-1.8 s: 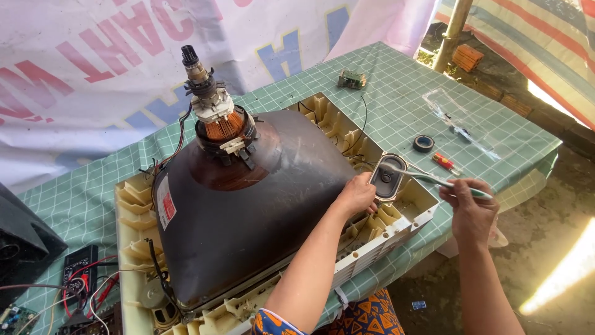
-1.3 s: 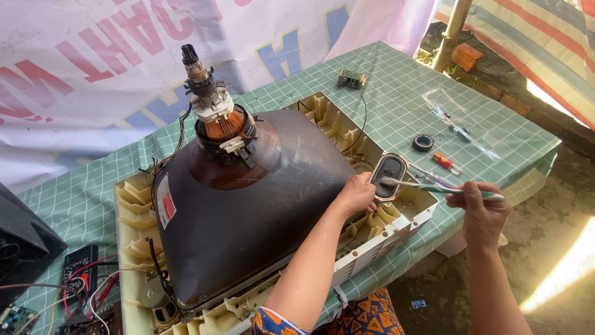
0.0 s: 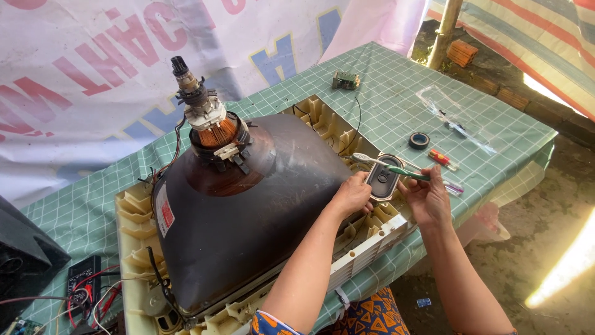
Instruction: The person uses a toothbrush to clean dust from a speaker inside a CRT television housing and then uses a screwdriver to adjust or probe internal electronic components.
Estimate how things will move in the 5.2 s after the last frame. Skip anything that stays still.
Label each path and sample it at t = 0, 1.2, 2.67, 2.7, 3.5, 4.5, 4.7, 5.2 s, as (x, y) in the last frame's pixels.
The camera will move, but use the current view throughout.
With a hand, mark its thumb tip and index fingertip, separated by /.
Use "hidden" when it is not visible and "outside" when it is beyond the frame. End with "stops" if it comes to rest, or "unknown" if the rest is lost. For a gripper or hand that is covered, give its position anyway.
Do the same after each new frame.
small black oval speaker: (384, 178) (389, 184) (391, 190) stops
green and white toothbrush: (395, 169) (439, 183) (464, 189) (467, 189) (453, 203) (454, 202) (438, 210) (459, 202)
left hand: (367, 190)/(373, 179) (363, 190)/(378, 187) (368, 194)/(377, 189) stops
right hand: (439, 168)/(423, 173) (480, 170)/(462, 179) (493, 189)/(485, 194) (499, 189)/(490, 193) (476, 202)/(466, 207) (482, 205)/(471, 210) (470, 207)/(459, 215) (485, 205)/(475, 209)

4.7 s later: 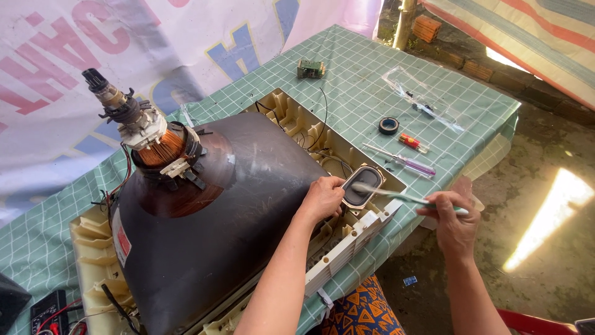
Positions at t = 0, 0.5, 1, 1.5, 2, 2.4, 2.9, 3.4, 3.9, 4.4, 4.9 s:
green and white toothbrush: (410, 199) (429, 189) (428, 202) (443, 196) (415, 209) (406, 205) (424, 194) (418, 200) (413, 199) (431, 193) (417, 200)
right hand: (441, 193)/(431, 203) (454, 191)/(445, 195) (466, 197)/(451, 202) (479, 200)/(464, 199) (456, 205)/(440, 210) (437, 198)/(429, 209) (446, 196)/(439, 203) (451, 204)/(438, 204) (444, 195)/(431, 204) (458, 194)/(445, 198) (451, 205)/(437, 204)

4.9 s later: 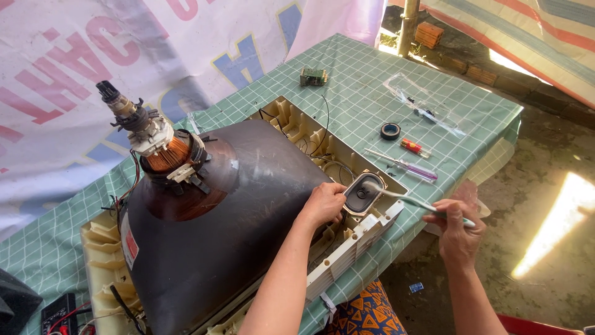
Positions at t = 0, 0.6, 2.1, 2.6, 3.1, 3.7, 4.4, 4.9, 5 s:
green and white toothbrush: (418, 203) (412, 207) hidden (428, 207) (433, 198) (415, 204) (413, 206) (422, 195) (416, 204)

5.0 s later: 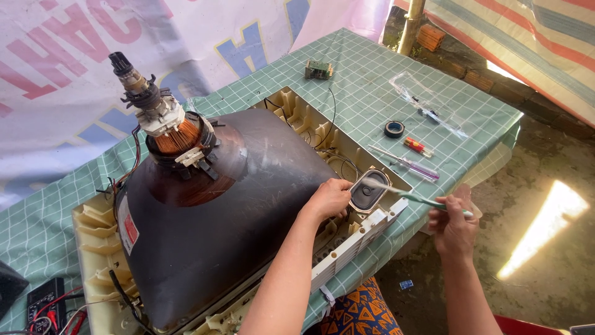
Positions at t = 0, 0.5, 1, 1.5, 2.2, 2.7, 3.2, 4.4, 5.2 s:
green and white toothbrush: (417, 198) (427, 189) (421, 196) (418, 195) (415, 202) (427, 202) (444, 188) (438, 201) (429, 209)
left hand: (346, 194)/(355, 189) (346, 198)/(357, 192) (347, 199)/(356, 195) (346, 199)/(355, 194) (339, 198)/(357, 200) (338, 197)/(356, 202) (340, 198)/(356, 204) (342, 199)/(345, 208) (354, 196)/(363, 182)
right hand: (450, 197)/(440, 200) (451, 194)/(443, 195) (448, 198)/(439, 200) (446, 197)/(435, 200) (452, 197)/(436, 204) (461, 191)/(449, 201) (477, 188)/(464, 193) (471, 201)/(461, 203) (446, 213)/(447, 220)

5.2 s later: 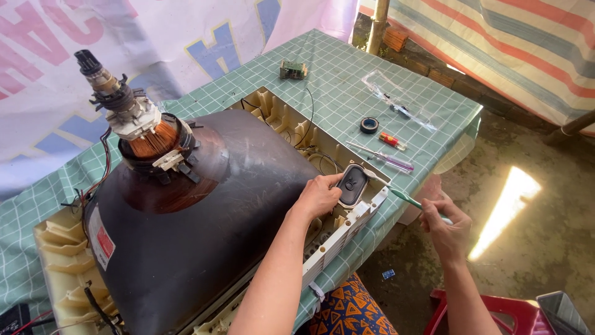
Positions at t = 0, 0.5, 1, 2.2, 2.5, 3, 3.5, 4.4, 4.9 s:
green and white toothbrush: (407, 198) (408, 201) (407, 198) (396, 199) (396, 195) (389, 190) (392, 189) (402, 191) (395, 200)
left hand: (337, 190)/(344, 176) (339, 194)/(343, 177) (339, 194)/(343, 177) (341, 194)/(345, 177) (341, 193)/(344, 176) (342, 193)/(345, 176) (341, 193)/(344, 176) (341, 193)/(344, 176) (337, 191)/(333, 196)
right hand: (424, 201)/(424, 207) (422, 205)/(421, 212) (414, 201)/(409, 203) (406, 206)/(403, 206) (407, 200)/(405, 200) (401, 197)/(397, 195) (402, 198)/(400, 197) (412, 206)/(409, 208) (405, 210)/(406, 204)

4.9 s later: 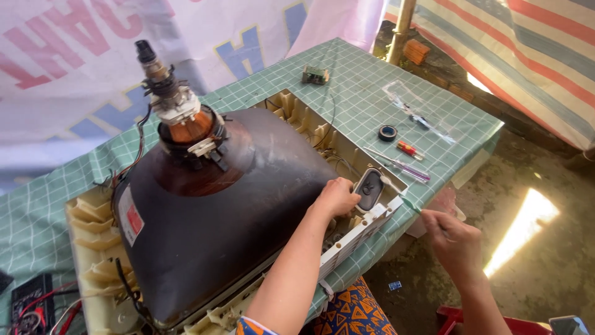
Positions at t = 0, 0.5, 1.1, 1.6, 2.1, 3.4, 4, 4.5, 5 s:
small black oval speaker: (369, 189) (358, 159) (331, 143) (344, 151) (347, 157) (342, 152) stops
green and white toothbrush: (414, 207) (418, 179) (361, 130) (360, 128) (362, 126) (396, 129) (402, 129) (407, 135) (406, 133)
left hand: (356, 195)/(352, 199) (342, 166)/(346, 165) (321, 152)/(323, 152) (334, 163)/(331, 158) (352, 172)/(342, 163) (339, 159)/(334, 146) stops
right hand: (423, 217)/(424, 212) (437, 194)/(435, 185) (374, 151)/(370, 141) (366, 141)/(366, 132) (367, 139)/(367, 129) (429, 126)/(416, 124) (417, 118)/(421, 126) (427, 120)/(420, 133) (429, 122)/(416, 133)

